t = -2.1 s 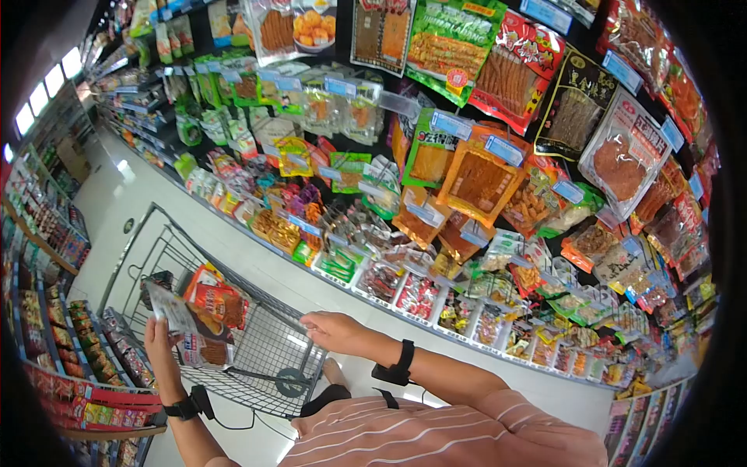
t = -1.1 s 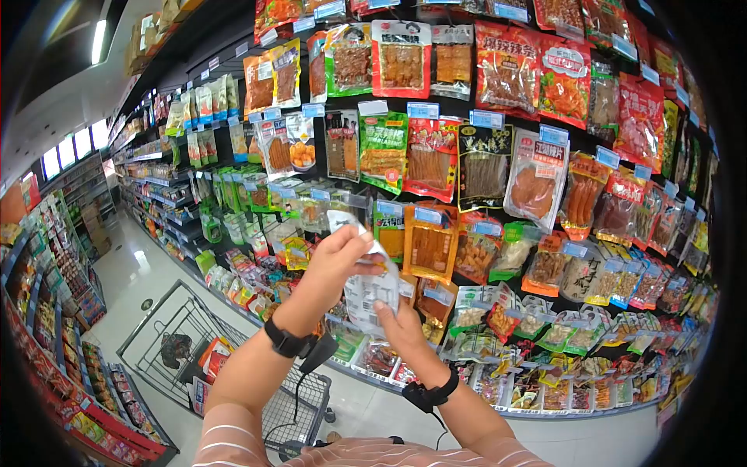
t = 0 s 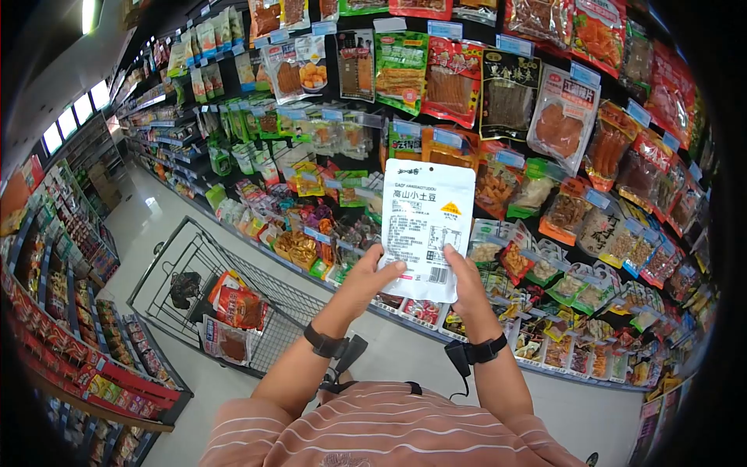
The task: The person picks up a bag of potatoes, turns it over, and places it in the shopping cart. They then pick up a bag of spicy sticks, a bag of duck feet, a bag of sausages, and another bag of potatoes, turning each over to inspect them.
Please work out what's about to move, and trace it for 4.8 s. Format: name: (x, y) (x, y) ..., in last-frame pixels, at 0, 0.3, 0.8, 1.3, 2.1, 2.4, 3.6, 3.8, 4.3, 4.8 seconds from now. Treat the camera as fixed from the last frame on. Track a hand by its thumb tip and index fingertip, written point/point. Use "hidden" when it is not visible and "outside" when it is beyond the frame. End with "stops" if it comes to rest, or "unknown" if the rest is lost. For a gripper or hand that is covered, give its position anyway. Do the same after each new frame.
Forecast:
white and purple bag of potatoes: (426, 230) (417, 232) (397, 234) (430, 231) (543, 212) (544, 216) (507, 263) (481, 273) (423, 275) (390, 266)
gray wire shopping cart: (228, 306) (228, 306) (228, 306) (228, 306) (228, 306) (228, 306) (228, 306) (228, 306) (247, 312) (238, 303)
left hand: (403, 263)/(400, 249) (399, 264)/(392, 248) (380, 271)/(370, 251) (408, 274)/(400, 250) (533, 286)/(514, 228) (536, 274)/(527, 240) (360, 317)/(350, 296) (331, 353)/(311, 330) (322, 375)/(314, 363) (312, 368)/(307, 362)
right hand: (448, 246)/(432, 242) (441, 249)/(426, 243) (414, 263)/(406, 253) (443, 267)/(433, 255) (523, 272)/(546, 242) (513, 297)/(552, 256) (516, 292)/(509, 285) (491, 300)/(485, 292) (435, 295)/(432, 290) (404, 285)/(402, 281)

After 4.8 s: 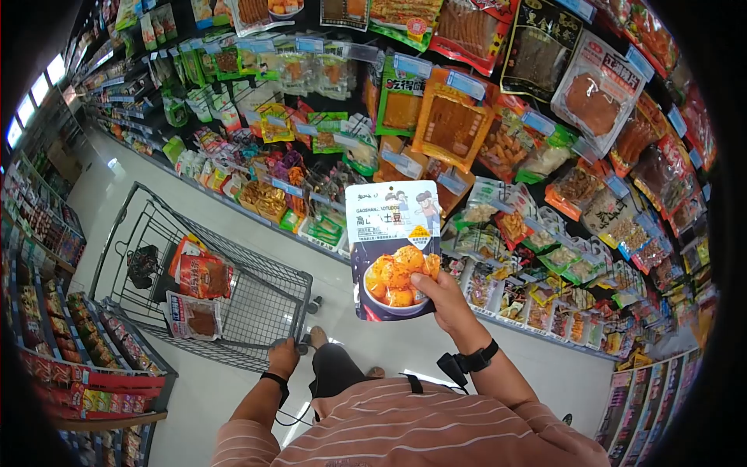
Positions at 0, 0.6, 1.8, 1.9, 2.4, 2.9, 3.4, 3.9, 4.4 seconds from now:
white and purple bag of potatoes: (394, 250) (297, 170) (235, 92) (235, 83) (242, 43) (248, 20) (236, 9) (248, 1) outside
gray wire shopping cart: (204, 286) (149, 230) (130, 192) (129, 187) (108, 135) stops
left hand: (297, 350)/(290, 343) (244, 329)/(240, 318) (208, 271)/(205, 264) (206, 268)/(205, 261) (195, 199)/(195, 198) (205, 39)/(221, 35) (219, 24)/(232, 15) outside outside
right hand: (415, 277)/(408, 268) (312, 190)/(312, 185) (241, 102)/(246, 104) (241, 94)/(246, 95) (242, 55)/(250, 57) (247, 31)/(259, 32) (235, 20)/(243, 21) (254, 4)/(261, 5) (259, 0)/outside

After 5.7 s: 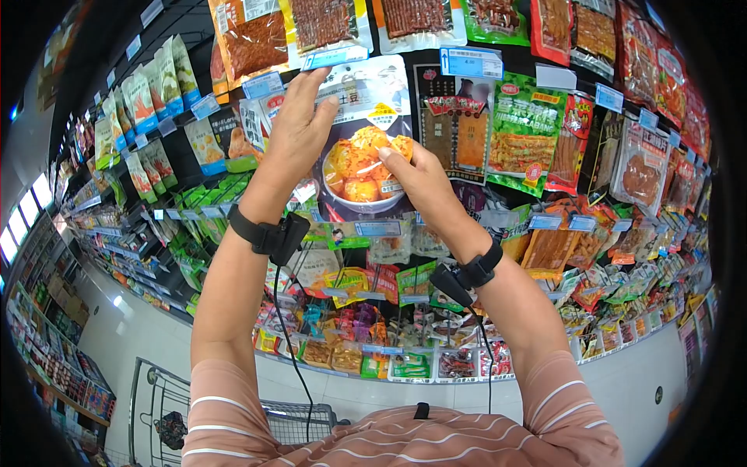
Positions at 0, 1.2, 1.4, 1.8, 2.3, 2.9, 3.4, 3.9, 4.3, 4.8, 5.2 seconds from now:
white and purple bag of potatoes: (364, 140) (330, 173) (326, 178) (329, 191) (332, 204) (324, 209) (315, 211) (313, 208) (309, 211) (315, 187) (368, 180)
left hand: (334, 100)/(329, 70) (297, 186)/(332, 162) (293, 190)/(328, 166) (291, 196)/(324, 172) (291, 202)/(328, 177) (284, 203)/(322, 182) (274, 208)/(312, 185) (267, 211)/(304, 187) unknown
right hand: (387, 149)/(376, 145) (340, 267)/(334, 212) (344, 267)/(340, 221) (362, 249)/(359, 211) (388, 244)/(385, 208) (361, 248)/(345, 210) (349, 254)/(330, 215) (348, 259)/(326, 218) (347, 258)/(332, 215) (318, 269)/(352, 190) (343, 233)/(354, 191)

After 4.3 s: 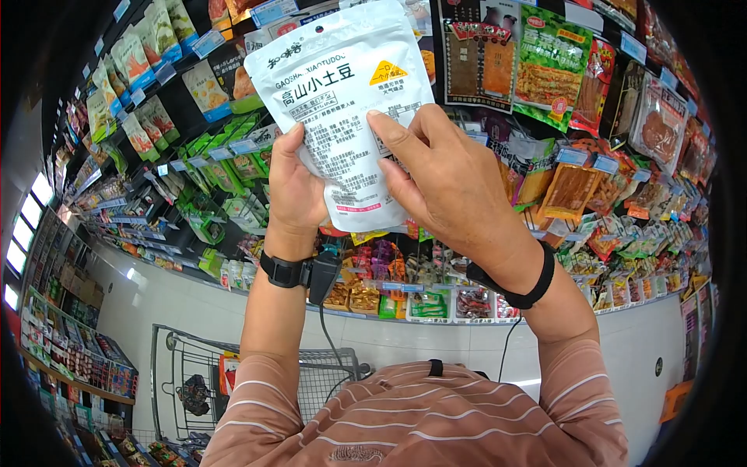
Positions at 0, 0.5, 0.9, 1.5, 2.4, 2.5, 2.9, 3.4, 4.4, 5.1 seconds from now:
white and purple bag of potatoes: (349, 113) (353, 90) (413, 83) (433, 95) (358, 116) (352, 131) (354, 149) (355, 151) (341, 139) (373, 125)
right hand: (394, 167)/(378, 116) (361, 180)/(391, 97) (394, 133)/(394, 97) (469, 95)/(448, 101) (393, 195)/(399, 128) (392, 206)/(385, 153) (395, 222)/(374, 195) (400, 215)/(379, 183) (385, 208)/(364, 174) (419, 203)/(403, 162)

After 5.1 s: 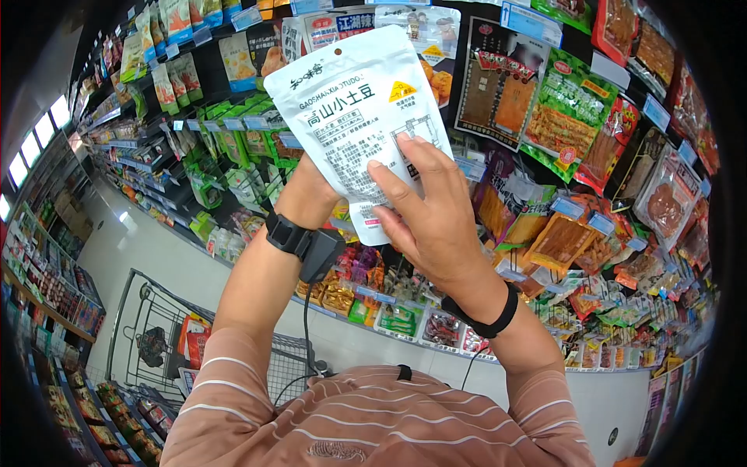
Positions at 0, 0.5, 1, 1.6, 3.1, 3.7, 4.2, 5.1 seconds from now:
white and purple bag of potatoes: (364, 128) (382, 132) (401, 136) (407, 136) (468, 101) (451, 125) (432, 99) (394, 63)
left hand: (339, 106)/(388, 102) (375, 114)/(420, 112) (411, 126)/(444, 125) (416, 120)/(450, 119) (486, 102)/(474, 100) (454, 88)/(441, 82) (402, 13)/outside (390, 13)/outside
right hand: (390, 211)/(378, 168) (430, 222)/(428, 181) (460, 232)/(465, 197) (469, 225)/(474, 188) (507, 160)/(508, 113) (519, 115)/(495, 115) (497, 90)/(470, 87) (444, 47)/(421, 54)

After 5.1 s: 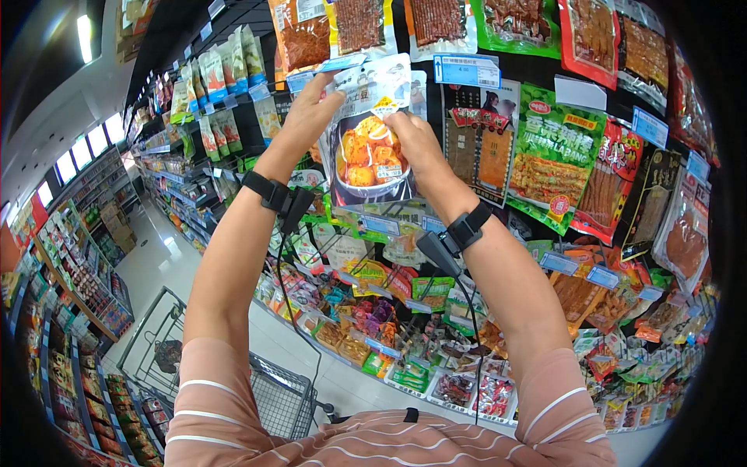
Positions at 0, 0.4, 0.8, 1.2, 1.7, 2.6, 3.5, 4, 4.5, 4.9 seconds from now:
white and purple bag of potatoes: (371, 132) (371, 134) (373, 138) (388, 132) (396, 140) (396, 140) hidden hidden hidden hidden
left hand: (342, 93)/(337, 74) (351, 98)/(348, 77) (359, 100)/(354, 83) (370, 115)/(358, 93) (345, 199)/(334, 172) (304, 364)/(301, 361) (210, 400)/(212, 406) (193, 401)/(191, 405) stops
right hand: (387, 117)/(375, 126) (389, 118)/(376, 128) (391, 121)/(377, 131) (403, 125)/(389, 129) (426, 162)/(424, 150) (409, 355)/(402, 359) (295, 382)/(296, 386) (286, 389)/(287, 392) (289, 393)/(290, 396) (292, 396)/(294, 400)

